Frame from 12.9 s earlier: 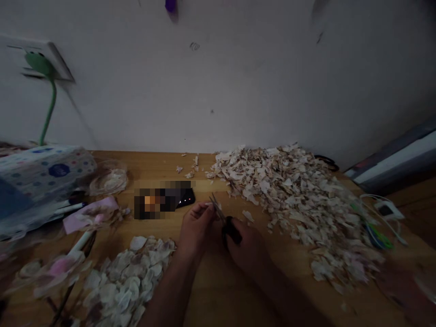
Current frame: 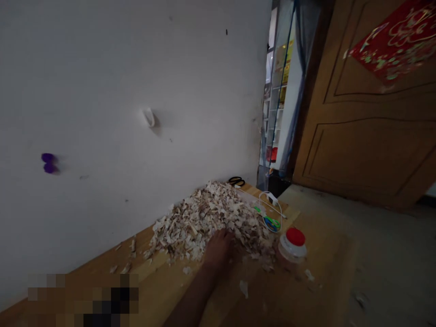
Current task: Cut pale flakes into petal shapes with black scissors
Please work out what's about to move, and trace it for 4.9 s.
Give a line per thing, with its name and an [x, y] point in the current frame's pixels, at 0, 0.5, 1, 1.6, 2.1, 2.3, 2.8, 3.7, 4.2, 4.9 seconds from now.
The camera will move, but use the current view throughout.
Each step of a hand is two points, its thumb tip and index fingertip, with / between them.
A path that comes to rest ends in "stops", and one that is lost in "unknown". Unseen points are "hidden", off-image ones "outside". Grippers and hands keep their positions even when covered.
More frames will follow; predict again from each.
small pale flake: hidden hidden [177, 289] [150, 311] [146, 313] [151, 314] [150, 319] [156, 315] [150, 318] [150, 318]
left hand: [230, 244]/[233, 239] [230, 246]/[232, 248] [171, 310]/[175, 299] [146, 316]/[148, 312] [146, 315]/[150, 315] [152, 315]/[155, 316] [153, 315]/[158, 314] [153, 313]/[159, 316] stops

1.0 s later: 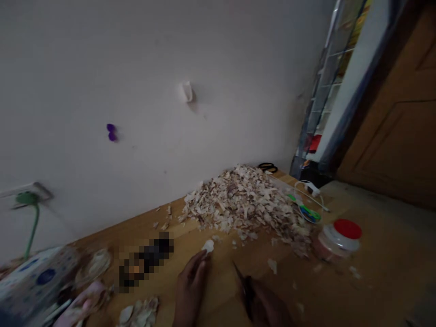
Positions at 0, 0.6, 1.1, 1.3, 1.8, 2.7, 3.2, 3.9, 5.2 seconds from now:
small pale flake: [208, 246] [186, 256] [184, 257] [187, 259] [187, 261] [192, 260] [187, 260] stops
left hand: [204, 259]/[206, 253] [184, 258]/[184, 257] [184, 258]/[186, 259] [188, 259]/[190, 261] [190, 259]/[192, 260] [189, 258]/[193, 261] stops

